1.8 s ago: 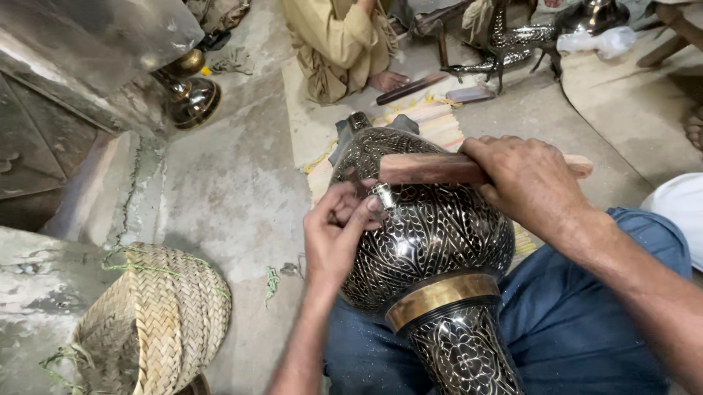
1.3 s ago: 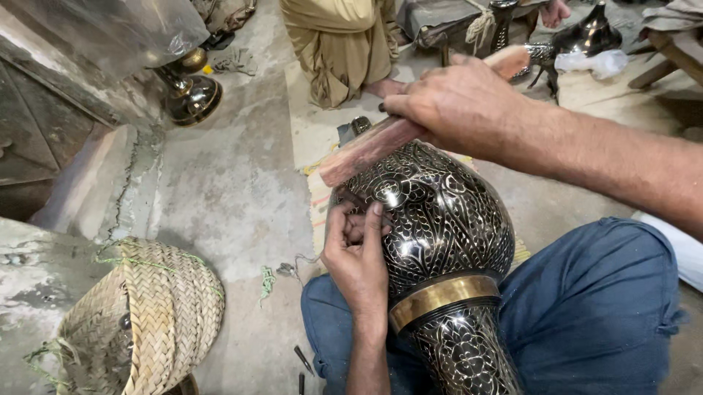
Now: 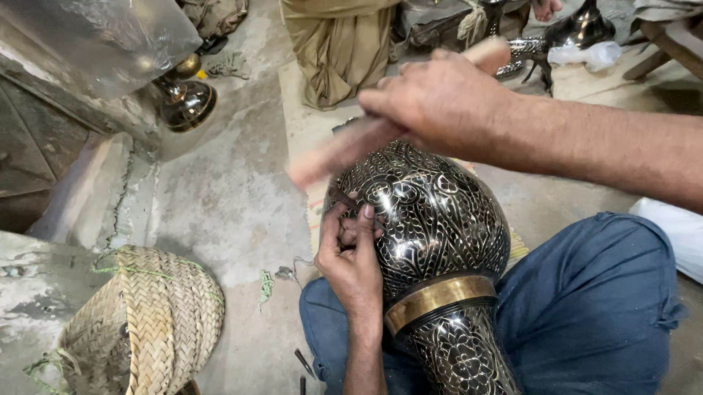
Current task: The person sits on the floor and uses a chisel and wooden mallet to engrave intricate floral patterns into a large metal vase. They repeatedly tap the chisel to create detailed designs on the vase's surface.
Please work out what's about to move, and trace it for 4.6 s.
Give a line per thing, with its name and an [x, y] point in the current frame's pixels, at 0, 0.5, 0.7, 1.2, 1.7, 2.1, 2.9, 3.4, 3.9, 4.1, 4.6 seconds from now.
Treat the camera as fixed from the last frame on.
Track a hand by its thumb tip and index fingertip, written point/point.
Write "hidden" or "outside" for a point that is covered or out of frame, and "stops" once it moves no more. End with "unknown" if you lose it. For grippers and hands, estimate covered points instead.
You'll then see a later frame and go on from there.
wooden mallet stick: [401, 118] [375, 122] [380, 127] [390, 134] [445, 142] [476, 91] [467, 116] [476, 144] [463, 143] stops
small metal chisel: [351, 205] [352, 203] [354, 202] [353, 201] [385, 186] [387, 185] [387, 185] [389, 192] [388, 187] stops
left hand: [366, 208]/[352, 197] [368, 208]/[353, 196] [370, 209]/[355, 194] [369, 210]/[355, 198] [389, 198]/[392, 179] [390, 199]/[395, 179] [390, 199]/[396, 177] [390, 198]/[394, 175] [393, 200]/[400, 173] stops
right hand: [398, 134]/[385, 111] [397, 147]/[390, 119] [400, 147]/[391, 119] [408, 150]/[401, 124] [445, 159]/[449, 137] [447, 132]/[459, 122] [457, 147]/[461, 120] [469, 157]/[467, 121] [468, 156]/[474, 135] [471, 156]/[476, 133] [470, 165]/[473, 140]

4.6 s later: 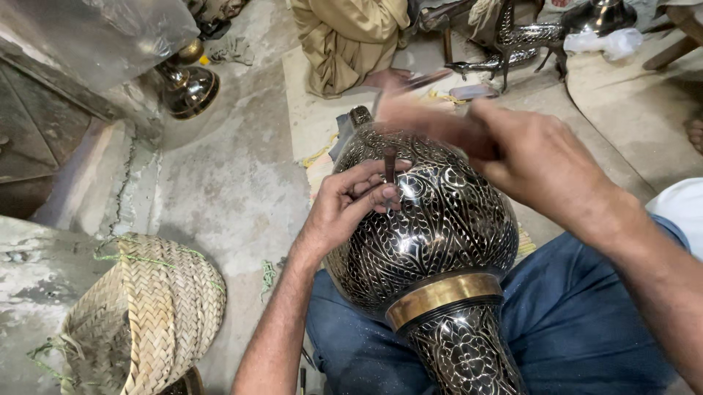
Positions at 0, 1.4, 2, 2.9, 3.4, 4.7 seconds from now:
wooden mallet stick: [467, 132] [457, 120] [462, 132] [463, 125] [464, 135] [468, 124]
right hand: [476, 160]/[480, 133] [458, 145]/[468, 125] [461, 142]/[460, 101] [464, 152]/[469, 124] [469, 156]/[471, 127] [457, 139]/[460, 111]

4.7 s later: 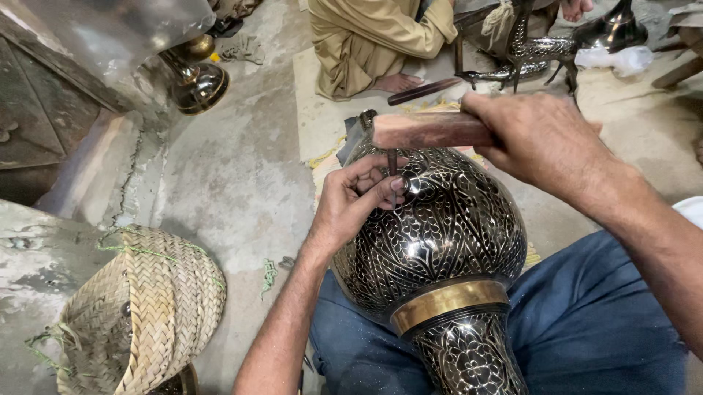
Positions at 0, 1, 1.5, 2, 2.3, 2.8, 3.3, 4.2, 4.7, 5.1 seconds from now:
wooden mallet stick: [481, 129] [471, 108] [469, 102] [477, 125] [474, 110] [480, 100] [465, 128] [481, 140] [473, 131] [491, 158]
left hand: [398, 182]/[402, 160] [398, 185]/[403, 163] [397, 183]/[402, 162] [397, 182]/[402, 161] [395, 183]/[402, 162] [394, 183]/[402, 161] [392, 181]/[397, 157] [390, 184]/[396, 160] [383, 187]/[392, 163] [412, 189]/[396, 169]
right hand: [469, 144]/[473, 116] [475, 136]/[484, 113] [467, 138]/[482, 119] [475, 134]/[482, 119] [472, 135]/[486, 121] [465, 140]/[469, 107] [472, 153]/[479, 134] [484, 156]/[483, 125] [474, 160]/[485, 134] [483, 163]/[487, 144]

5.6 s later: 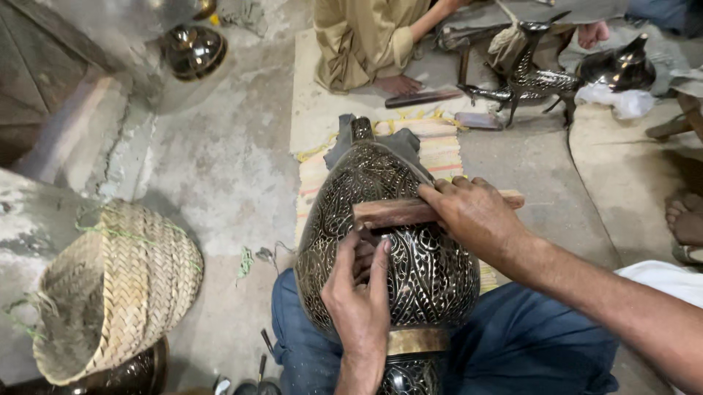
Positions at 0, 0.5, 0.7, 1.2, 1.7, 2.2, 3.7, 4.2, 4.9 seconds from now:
wooden mallet stick: [437, 207] [446, 159] [441, 136] [424, 159] [426, 165] [421, 179] [429, 187] [435, 190] [427, 206]
small metal chisel: [370, 238] [363, 240] [362, 244] [361, 254] [363, 256] [367, 248] [369, 262] [373, 252] [375, 264]
left hand: [385, 247]/[362, 229] [381, 251]/[362, 240] [381, 252]/[362, 240] [379, 256]/[359, 241] [380, 256]/[365, 246] [382, 255]/[362, 239] [384, 264]/[372, 253] [388, 267]/[371, 250] [389, 270]/[376, 258]
right hand: [439, 219]/[429, 193] [441, 161]/[419, 146] [430, 146]/[408, 124] [418, 164]/[405, 148] [421, 168]/[398, 148] [441, 201]/[424, 167] [435, 203]/[421, 168] [451, 220]/[441, 190] [449, 221]/[431, 186]

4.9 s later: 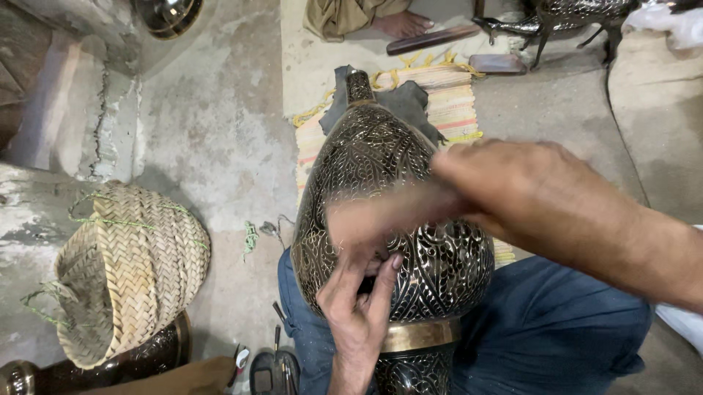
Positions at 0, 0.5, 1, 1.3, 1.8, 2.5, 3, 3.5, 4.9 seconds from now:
wooden mallet stick: [439, 200] [443, 205] [453, 200] [436, 212] [452, 207] [466, 212] [433, 237] [466, 218] [470, 211]
small metal chisel: [377, 256] [373, 267] [369, 278] [366, 286] hidden hidden hidden hidden hidden
left hand: [392, 263]/[379, 250] [374, 282]/[355, 269] [377, 282]/[362, 272] [382, 284]/[353, 275] [380, 286]/[360, 276] [380, 289]/[366, 280] [380, 290]/[365, 277] [385, 289]/[379, 278] [399, 276]/[384, 261]
right hand: [464, 218]/[447, 177] [461, 209]/[419, 178] [445, 211]/[416, 186] [437, 239]/[421, 196] [457, 211]/[427, 188] [454, 219]/[429, 187] [463, 240]/[426, 192] [455, 217]/[428, 187] [473, 206]/[457, 184]

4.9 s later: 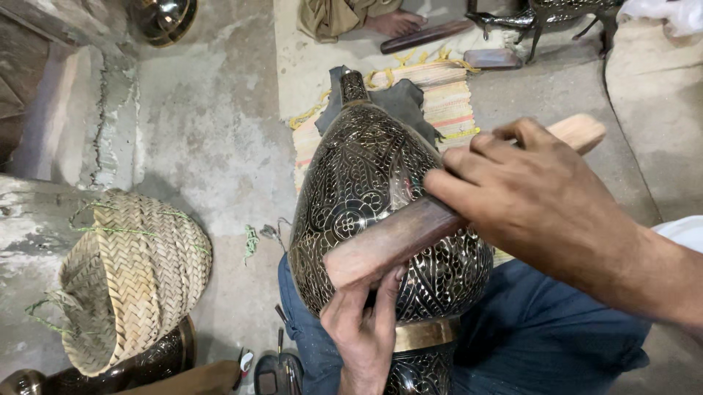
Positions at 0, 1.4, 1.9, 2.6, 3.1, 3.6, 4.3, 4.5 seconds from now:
wooden mallet stick: [461, 203] [436, 228] [439, 225] [449, 217] [471, 211] [467, 217] [456, 227] [465, 226]
left hand: [393, 271]/[378, 257] [379, 285]/[368, 278] [384, 287]/[369, 281] [391, 278]/[381, 270] [391, 281]/[379, 269] [391, 281]/[383, 274] [396, 287]/[384, 276] [395, 290]/[384, 278]
right hand: [465, 198]/[447, 176] [454, 220]/[427, 188] [458, 226]/[436, 185] [466, 239]/[440, 185] [473, 213]/[451, 189] [471, 217]/[451, 191] [475, 232]/[450, 187] [484, 222]/[461, 199]

